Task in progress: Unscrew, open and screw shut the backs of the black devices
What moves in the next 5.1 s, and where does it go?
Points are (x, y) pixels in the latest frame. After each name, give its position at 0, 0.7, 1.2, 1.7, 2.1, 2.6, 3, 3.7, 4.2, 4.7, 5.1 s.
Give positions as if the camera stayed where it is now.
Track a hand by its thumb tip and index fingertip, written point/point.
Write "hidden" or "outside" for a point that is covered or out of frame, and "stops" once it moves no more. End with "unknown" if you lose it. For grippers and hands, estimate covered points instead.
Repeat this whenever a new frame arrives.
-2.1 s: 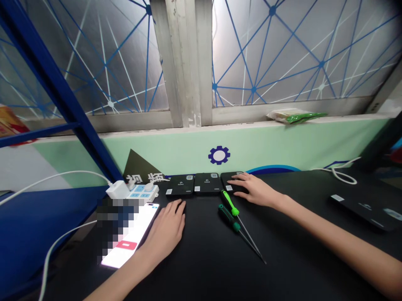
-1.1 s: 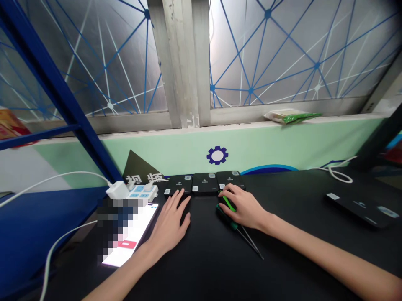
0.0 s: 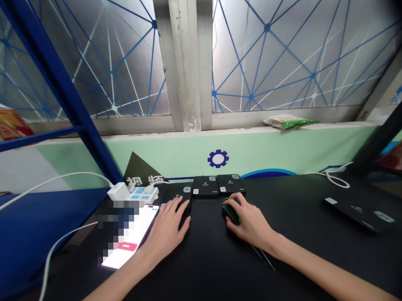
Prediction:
black set-top box: (177, 197) (186, 217) (200, 228) (202, 229) (204, 230) (207, 229) (208, 231) (212, 227) (214, 225) (215, 231) (212, 223)
lime green and black screwdriver: (239, 221) (242, 218) (243, 213) (244, 212) (244, 212) (238, 201) stops
dark green and black screwdriver: (233, 218) (235, 216) (237, 211) (239, 214) (239, 213) hidden hidden hidden hidden (234, 208) (234, 208)
left hand: (188, 217)/(189, 202) (192, 221)/(192, 205) (197, 222)/(201, 211) (200, 226)/(201, 211) (200, 229)/(203, 211) (193, 217)/(198, 211) (194, 217)/(201, 211) (189, 217)/(193, 209) (190, 219)/(191, 207) (189, 214)/(192, 208) (195, 217)/(198, 207)
right hand: (230, 217)/(225, 206) (231, 216)/(226, 206) (233, 210)/(230, 202) (236, 213)/(234, 205) (236, 212)/(234, 203) (223, 242)/(213, 211) (224, 259)/(211, 215) (228, 257)/(216, 204) (226, 238)/(220, 207) (234, 232)/(221, 227) (228, 252)/(215, 241)

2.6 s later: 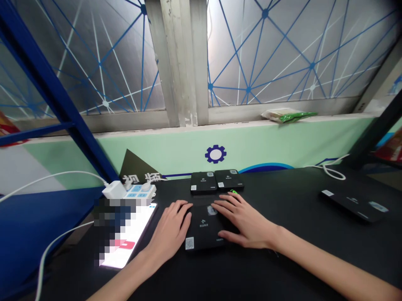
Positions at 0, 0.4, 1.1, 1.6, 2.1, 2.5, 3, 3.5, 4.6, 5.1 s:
lime green and black screwdriver: (234, 193) (234, 193) (234, 193) (234, 193) (234, 193) (234, 193) (234, 193) (244, 210) (239, 190) (230, 189)
left hand: (191, 213)/(195, 207) (191, 213)/(198, 207) (186, 213)/(190, 205) (187, 215)/(188, 203) (187, 210)/(189, 205) (192, 214)/(195, 203) (194, 221)/(196, 203) (194, 222)/(197, 202) (196, 225)/(197, 204) (197, 225)/(198, 204)
right hand: (221, 238)/(211, 207) (222, 254)/(208, 210) (226, 252)/(213, 199) (223, 233)/(217, 202) (231, 227)/(219, 223) (226, 247)/(213, 237) (236, 211)/(234, 215) (253, 217)/(261, 220) (235, 192)/(233, 195) (227, 195)/(228, 200)

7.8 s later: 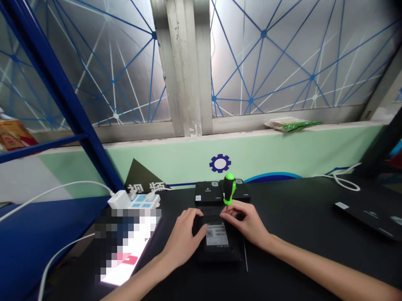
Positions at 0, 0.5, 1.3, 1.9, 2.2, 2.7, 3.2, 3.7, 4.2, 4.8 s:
left hand: (204, 225)/(204, 220) (204, 226)/(205, 221) (184, 207)/(177, 221) (190, 212)/(188, 220) (191, 213)/(190, 221) stops

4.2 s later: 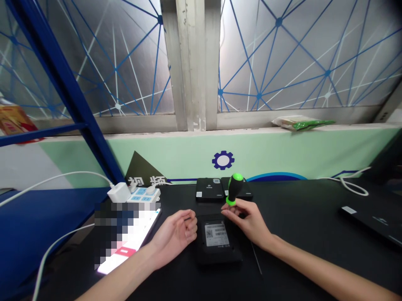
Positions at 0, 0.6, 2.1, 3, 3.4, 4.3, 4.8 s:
lime green and black screwdriver: (231, 201) (230, 197) (232, 195) (244, 211) (250, 218) (251, 213) (254, 212)
left hand: (193, 210)/(191, 218) (193, 211)/(191, 218) (191, 210)/(190, 220) (190, 211)/(205, 210) (189, 211)/(205, 210) (188, 209)/(202, 207) (197, 217)/(197, 219)
right hand: (223, 211)/(225, 213) (225, 208)/(223, 212) (229, 204)/(225, 205) unknown

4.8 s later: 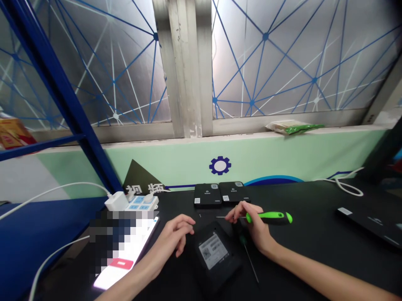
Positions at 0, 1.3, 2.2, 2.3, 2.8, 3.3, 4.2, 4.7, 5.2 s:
lime green and black screwdriver: (251, 217) (245, 208) (230, 207) (230, 207) (228, 207) (228, 206) (227, 207) (227, 210) (227, 205)
left hand: (195, 224)/(195, 227) (183, 223)/(168, 240) (189, 224)/(180, 238) (189, 223)/(180, 239) (189, 223)/(180, 238) stops
right hand: (243, 202)/(238, 222) (232, 195)/(237, 222) (221, 222)/(227, 220) (222, 221)/(230, 221) (223, 219)/(222, 222) (225, 218)/(220, 221) (224, 219)/(227, 223) (220, 223)/(224, 225) (223, 219)/(224, 225)

